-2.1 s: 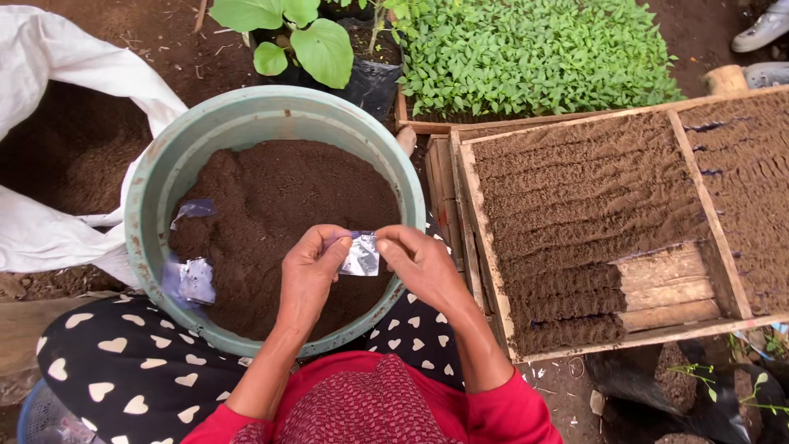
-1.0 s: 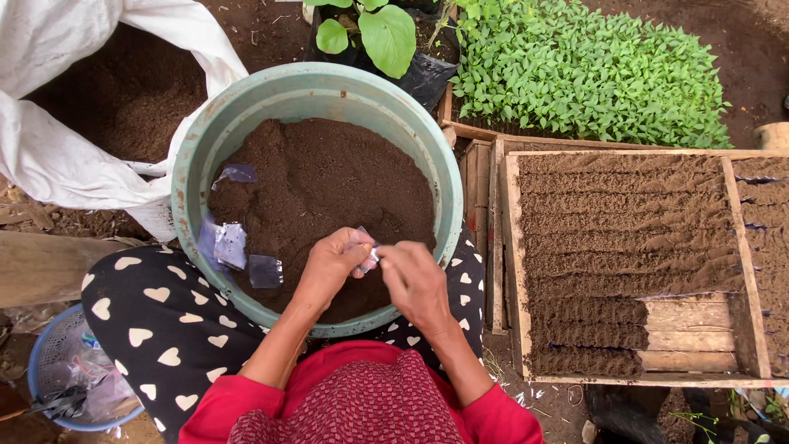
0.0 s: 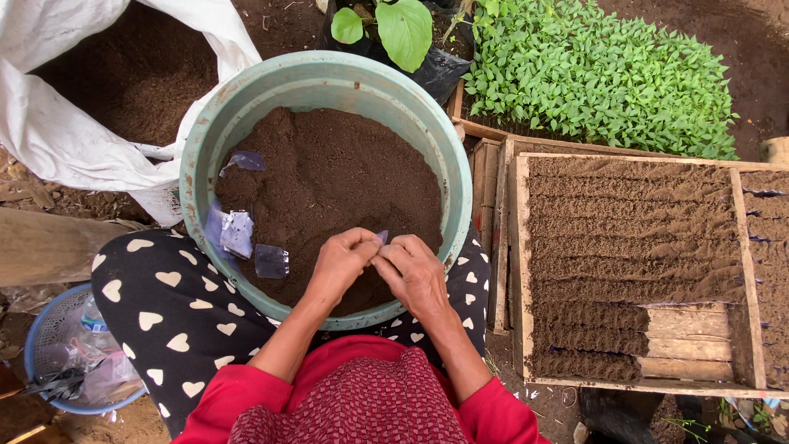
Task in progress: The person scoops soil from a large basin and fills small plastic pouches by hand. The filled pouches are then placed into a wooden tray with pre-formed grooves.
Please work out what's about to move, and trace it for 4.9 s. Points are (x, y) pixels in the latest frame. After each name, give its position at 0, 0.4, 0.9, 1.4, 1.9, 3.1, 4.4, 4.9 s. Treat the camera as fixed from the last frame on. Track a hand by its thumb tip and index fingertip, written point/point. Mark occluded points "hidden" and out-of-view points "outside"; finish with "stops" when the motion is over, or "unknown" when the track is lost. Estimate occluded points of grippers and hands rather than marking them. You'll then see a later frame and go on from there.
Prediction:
small clear plastic pouch: (378, 242) (364, 237) (364, 226) (361, 239) (359, 237) (345, 220) (586, 282) (662, 361)
small clear plastic pouch: (271, 261) (271, 261) (271, 261) (271, 261) (271, 261) (271, 261) (269, 264) (283, 242)
left hand: (375, 244)/(379, 245) (357, 234)/(360, 234) (360, 227)/(365, 223) (353, 234)/(352, 244) (352, 234)/(353, 218) (336, 213)/(340, 203) (271, 259)/(261, 250) (284, 238)/(278, 226)
right hand: (375, 255)/(380, 257) (382, 213)/(394, 217) (405, 189)/(395, 196) (378, 171)/(369, 177) (368, 222)/(363, 210) (368, 219)/(362, 204) (584, 279)/(589, 267) (661, 368)/(666, 355)

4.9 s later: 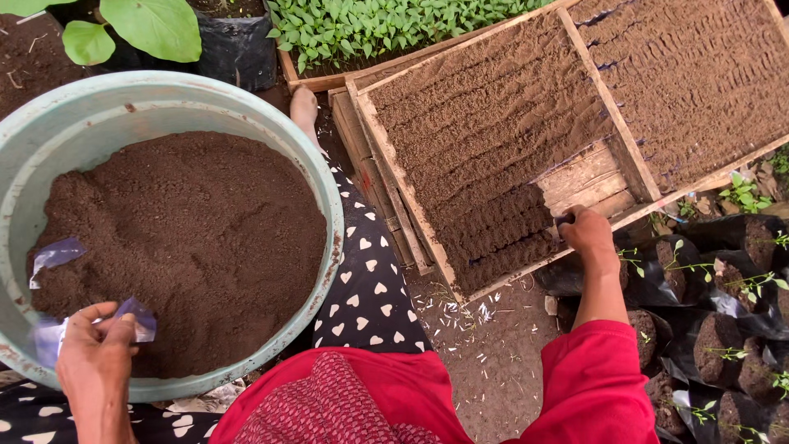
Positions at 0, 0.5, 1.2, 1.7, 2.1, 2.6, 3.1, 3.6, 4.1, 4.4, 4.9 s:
small clear plastic pouch: (136, 321) (215, 281) (215, 277) (210, 255) (201, 268) (198, 269) (198, 268) (214, 276) (188, 279) (184, 276) (173, 269)
left hand: (128, 319)/(114, 309) (211, 281)/(205, 276) (207, 275)/(210, 270) (187, 279)/(170, 265) (207, 267)/(219, 265) (195, 267)/(197, 262) (190, 265)/(197, 256) (197, 271)/(201, 275) (196, 278)/(195, 269) (167, 276)/(176, 264) (157, 272)/(163, 253)
right hand: (564, 230)/(566, 216) (543, 223)/(551, 227) (247, 261)/(240, 263) (223, 265)/(238, 263) (198, 285)/(209, 278) (203, 236)/(224, 224) (154, 190)/(150, 187) (163, 205)/(160, 216) (182, 261)/(173, 257) (195, 260)/(191, 256) (224, 279)/(219, 261)

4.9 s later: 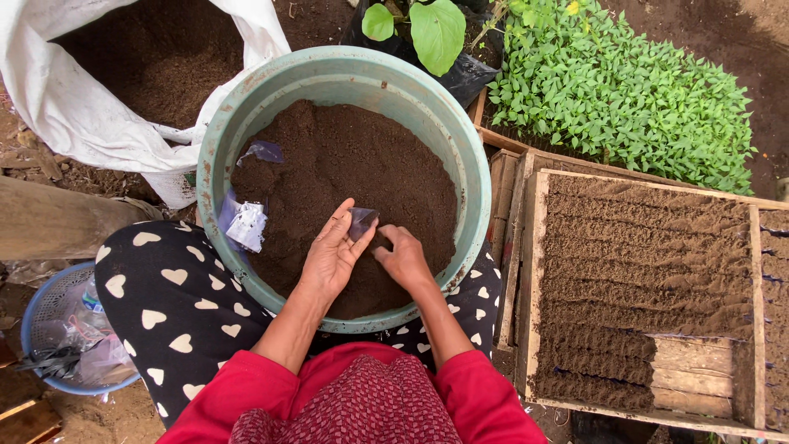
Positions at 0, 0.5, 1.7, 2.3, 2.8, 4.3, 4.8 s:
small clear plastic pouch: (361, 222) (364, 225) (373, 232) (518, 269) (680, 357) hidden hidden
stack of bluish plastic pouches: (247, 226) (247, 226) (247, 226) (247, 226) (234, 235) (416, 252) (407, 268)
left hand: (349, 216)/(352, 203) (352, 220)/(356, 209) (369, 234)/(370, 218) (243, 234)/(246, 197) (233, 232)/(223, 228) (407, 232)/(406, 233) (389, 235)/(392, 255)
right hand: (376, 250)/(377, 233) (382, 224)/(372, 206) (395, 219)/(394, 206) (515, 265)/(514, 255) (676, 360)/(682, 352) (438, 237)/(419, 246) (406, 221)/(408, 238)

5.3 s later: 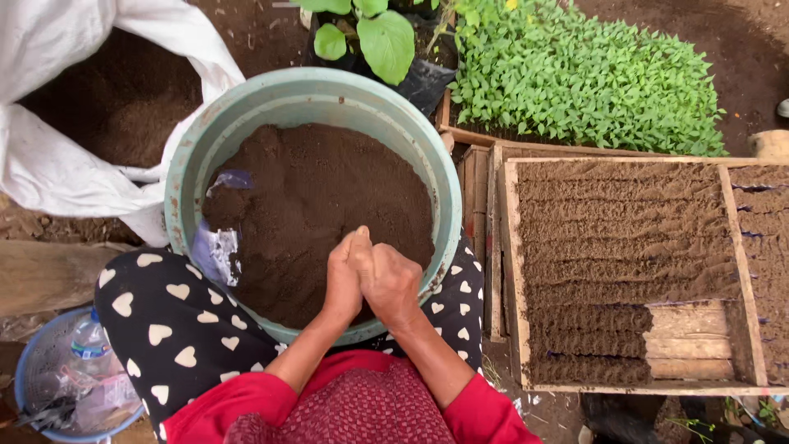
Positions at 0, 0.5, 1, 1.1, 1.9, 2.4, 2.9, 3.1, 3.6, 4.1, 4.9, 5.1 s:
stack of bluish plastic pouches: (374, 268) (377, 265) (348, 272) (356, 274) (345, 250) (285, 257) (242, 276) stops
small clear plastic pouch: hidden hidden hidden hidden hidden (246, 214) (299, 231) (312, 235) (330, 225) (307, 222) (358, 250) (357, 252)
left hand: (359, 234)/(366, 258) (365, 228)/(370, 244) (362, 241)/(367, 266) (362, 234)/(367, 253) (335, 212)/(347, 235) (230, 195)/(234, 197) (294, 217)/(297, 216) (305, 219)/(309, 217) (320, 234)/(324, 234) (301, 219)/(303, 219) (350, 247)/(353, 243) (352, 247)/(353, 239)
right hand: (350, 252)/(364, 271) (387, 214)/(385, 246) (344, 248)/(354, 267) (369, 234)/(375, 256) (354, 246)/(352, 244) (301, 256)/(302, 249) (329, 225)/(318, 218) (334, 233)/(325, 234) (328, 244)/(335, 246) (322, 246)/(323, 230) (401, 206)/(385, 215) (371, 189)/(362, 188)

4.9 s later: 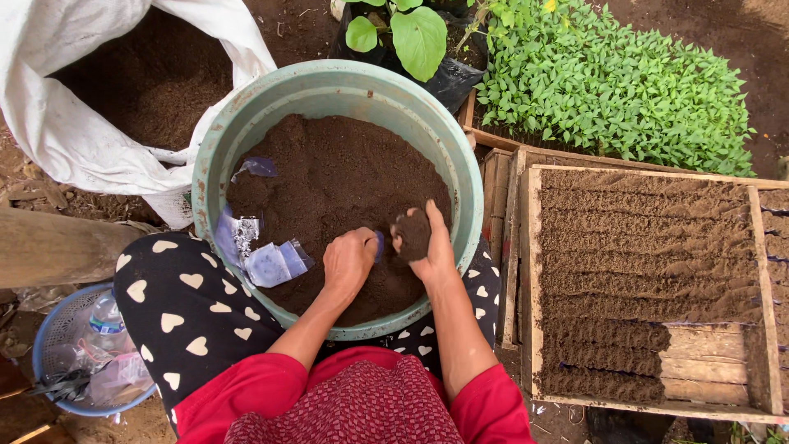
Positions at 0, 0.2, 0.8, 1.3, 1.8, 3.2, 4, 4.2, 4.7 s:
small clear plastic pouch: (377, 243) (376, 246) (372, 251) (381, 244) (371, 235) (363, 235) (379, 240) (388, 245) (601, 299)
left hand: (370, 240)/(373, 236) (372, 240)/(372, 232) (362, 250)/(362, 252) (357, 233)/(361, 224) (359, 229)/(363, 219) (354, 222)/(353, 212) (368, 237)/(369, 226) (350, 242)/(353, 226) (282, 246)/(280, 239)
right hand: (423, 202)/(407, 211) (397, 182)/(387, 181) (369, 212)/(361, 207) (394, 234)/(388, 234) (390, 221)/(379, 211) (379, 259)/(378, 245) (368, 236)/(379, 222) (381, 234)/(385, 229) (596, 297)/(598, 285)

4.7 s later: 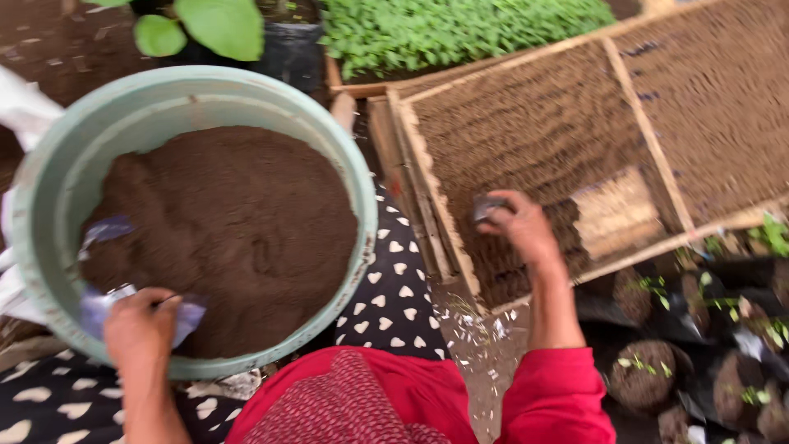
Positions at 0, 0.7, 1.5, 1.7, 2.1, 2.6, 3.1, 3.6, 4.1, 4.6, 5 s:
small clear plastic pouch: (491, 210) (573, 233) hidden hidden hidden hidden hidden hidden hidden hidden hidden
small clear plastic pouch: (185, 314) (190, 276) (273, 254) (273, 245) (251, 265) (257, 251) (252, 263) (243, 259) (239, 264) (231, 254) (234, 259)
left hand: (174, 300)/(169, 295) (168, 277)/(162, 272) (258, 253)/(254, 226) (264, 271)/(251, 262) (240, 262)/(248, 256) (248, 257)/(247, 255) (243, 261)/(253, 264) (239, 264)/(238, 251) (223, 258)/(230, 245) (212, 256)/(216, 240) (230, 255)/(238, 239)
right hand: (485, 211)/(484, 197) (579, 240)/(579, 222) (298, 250)/(291, 252) (283, 257)/(290, 259) (257, 287)/(265, 260) (267, 239)/(287, 225) (226, 193)/(219, 191) (244, 248)/(235, 237) (242, 243)/(227, 239) (250, 250)/(244, 244) (233, 250)/(219, 246)

